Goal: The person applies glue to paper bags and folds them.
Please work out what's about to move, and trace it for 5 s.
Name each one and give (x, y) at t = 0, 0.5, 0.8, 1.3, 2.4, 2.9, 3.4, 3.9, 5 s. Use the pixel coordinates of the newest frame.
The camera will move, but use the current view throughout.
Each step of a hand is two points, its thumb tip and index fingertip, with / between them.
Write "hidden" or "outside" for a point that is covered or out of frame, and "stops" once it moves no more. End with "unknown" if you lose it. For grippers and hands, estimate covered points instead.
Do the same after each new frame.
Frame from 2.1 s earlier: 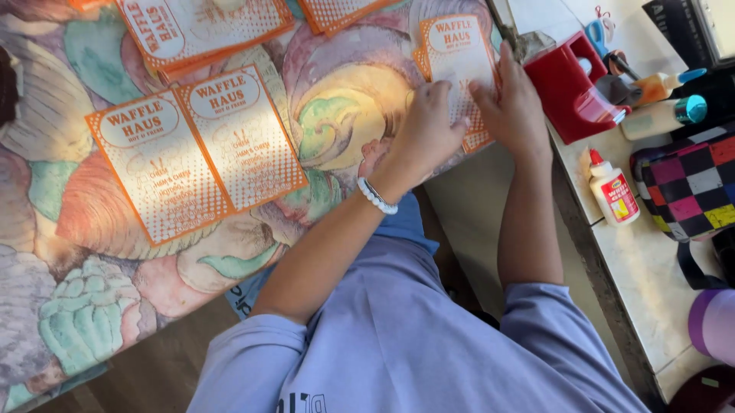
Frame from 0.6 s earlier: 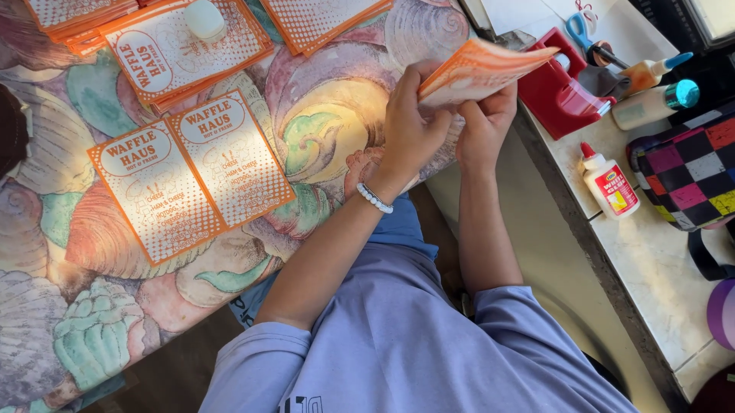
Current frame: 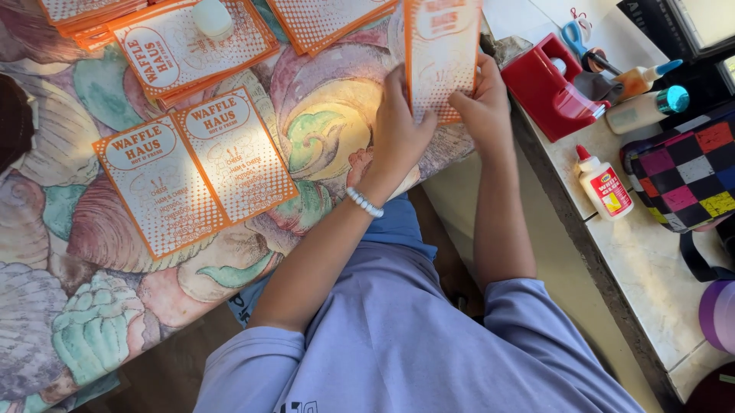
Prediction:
stack of orange and white paper bags: (442, 55) (424, 79) stops
Waffle Haus paper bag: (235, 155) (235, 155) (234, 158) (277, 151) (301, 165) (324, 161) (315, 132) (326, 137) (331, 128)
left hand: (428, 112)/(403, 68) (247, 223)/(229, 161) (253, 220)/(247, 187) (290, 202)/(293, 197) (329, 201)/(321, 208) (300, 212)/(271, 193) (309, 187)/(325, 162) (316, 188)/(332, 168) (309, 180)/(314, 152)
right hand: (451, 94)/(456, 59) (414, 124)/(434, 79) (287, 211)/(285, 153) (338, 178)/(341, 137) (348, 170)/(352, 134) (351, 171)/(357, 129) (366, 138)/(342, 116) (583, 194)/(615, 176) unknown

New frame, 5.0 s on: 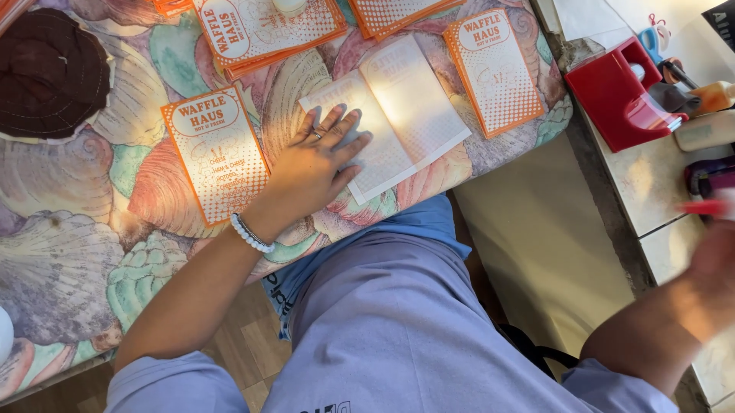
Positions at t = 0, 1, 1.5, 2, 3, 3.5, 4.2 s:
white glue bottle with red cap: hidden (422, 168) (417, 172) (442, 160) (460, 146) (457, 147) (549, 138)
left hand: (359, 167)/(367, 141) (365, 187)/(375, 151) (365, 191)/(375, 151) (365, 193)/(375, 148) (364, 192)/(375, 146) (365, 192)/(376, 145) (355, 178)/(353, 138)

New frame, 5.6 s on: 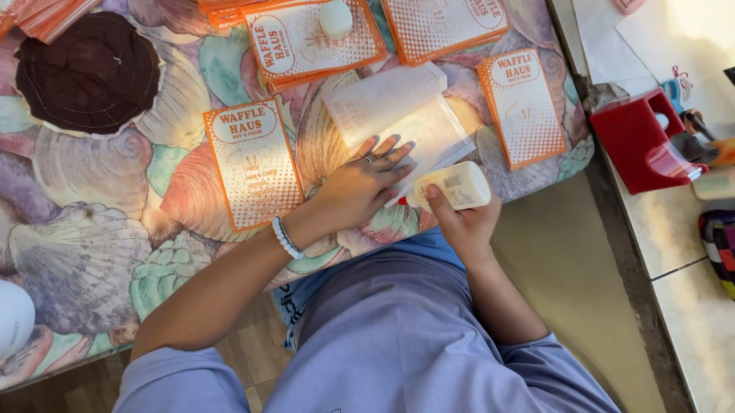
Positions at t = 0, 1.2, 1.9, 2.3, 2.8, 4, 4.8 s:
Waffle Haus paper bag: (399, 128) (398, 129) (396, 130) (397, 130) (409, 130) (413, 179) (430, 185)
white glue bottle with red cap: (448, 188) (455, 179) (521, 141) (534, 134) (641, 206) (692, 261) (692, 261)
left hand: (398, 191)/(414, 166) (387, 196)/(409, 170) (386, 196)/(409, 170) (386, 196)/(408, 170) (384, 133)/(335, 70) (343, 179)/(345, 113) (411, 167)/(405, 162)
right hand: (428, 185)/(440, 177) (435, 177)/(458, 170) (503, 136)/(518, 129) (521, 124)/(535, 119) (630, 203)/(669, 203) (531, 117)/(489, 88) (484, 163)/(529, 121)

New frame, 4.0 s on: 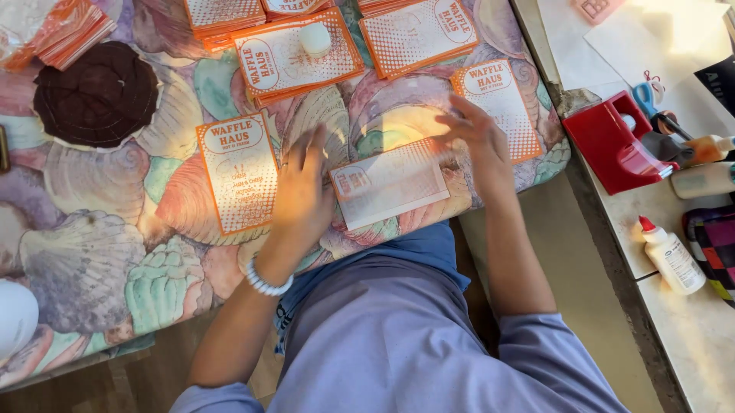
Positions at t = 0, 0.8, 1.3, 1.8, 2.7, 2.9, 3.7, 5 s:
Waffle Haus paper bag: (389, 184) (406, 189) (347, 131) (338, 117) (345, 129) (352, 103) (350, 85) (393, 153)
left hand: (325, 186)/(320, 123) (389, 173)/(383, 169) (333, 113)/(323, 90) (316, 108)/(315, 105) (328, 106)/(327, 105) (306, 94)/(305, 89) (288, 73)/(287, 81) (344, 167)/(352, 139)
right hand: (491, 120)/(455, 96) (454, 166)/(494, 125) (370, 116)/(411, 42) (371, 91)/(414, 24) (369, 80)/(372, 85) (374, 103)/(380, 41) (429, 73)/(464, 11) (417, 113)/(412, 97)

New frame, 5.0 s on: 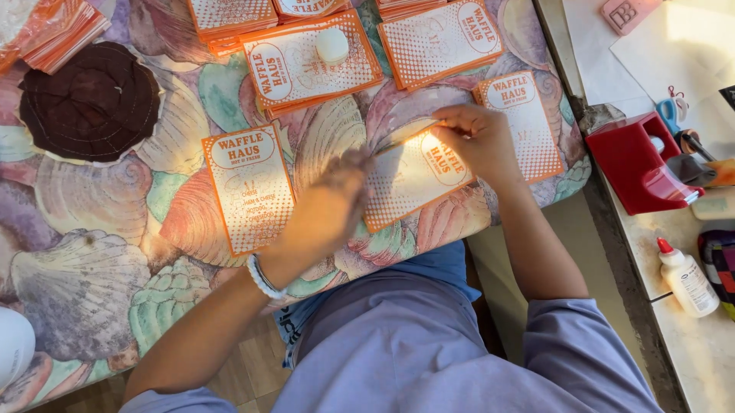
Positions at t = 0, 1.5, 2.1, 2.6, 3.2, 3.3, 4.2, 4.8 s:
Waffle Haus paper bag: (416, 176) (451, 204) (522, 129) stops
Waffle Haus paper bag: (252, 189) (252, 189) (257, 192) (384, 193) (390, 177) (390, 172) (410, 162) (402, 164)
left hand: (365, 189)/(373, 160) (425, 254)/(426, 219) (283, 250)/(252, 212) (393, 247)/(375, 210) (362, 239)/(366, 212) (388, 247)/(391, 221) (428, 254)/(425, 212) (403, 182)/(404, 183)
right hand: (438, 130)/(434, 113) (451, 236)/(511, 188) (557, 132)/(604, 86) (397, 214)/(401, 178) (417, 231)/(404, 221) (426, 218)/(421, 207) (444, 187)/(456, 174) (427, 185)/(455, 164)

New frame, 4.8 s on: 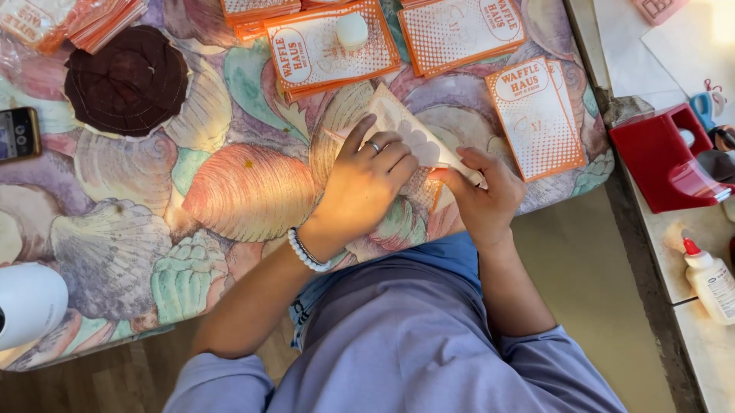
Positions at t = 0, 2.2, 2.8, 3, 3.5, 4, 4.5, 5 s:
Waffle Haus paper bag: (411, 143) (476, 111) (469, 130) (467, 128) (463, 119) (464, 120) (465, 121) (433, 134)
white glue bottle with red cap: (713, 283) (730, 185) (566, 184) (560, 188) (573, 161) (539, 189) (490, 192) (492, 180)
left hand: (413, 163)/(413, 164) (499, 205)/(511, 180) (467, 127)/(504, 119) (469, 136)/(490, 126) (478, 188)/(474, 162) (466, 166)/(462, 161) (444, 156)/(469, 137) (404, 181)/(416, 163)
right hand: (438, 170)/(467, 149) outside (568, 178)/(554, 166) (558, 179)/(547, 168) (567, 151)/(568, 141) (542, 184)/(528, 157) (479, 184)/(469, 158) (475, 184)/(476, 159)

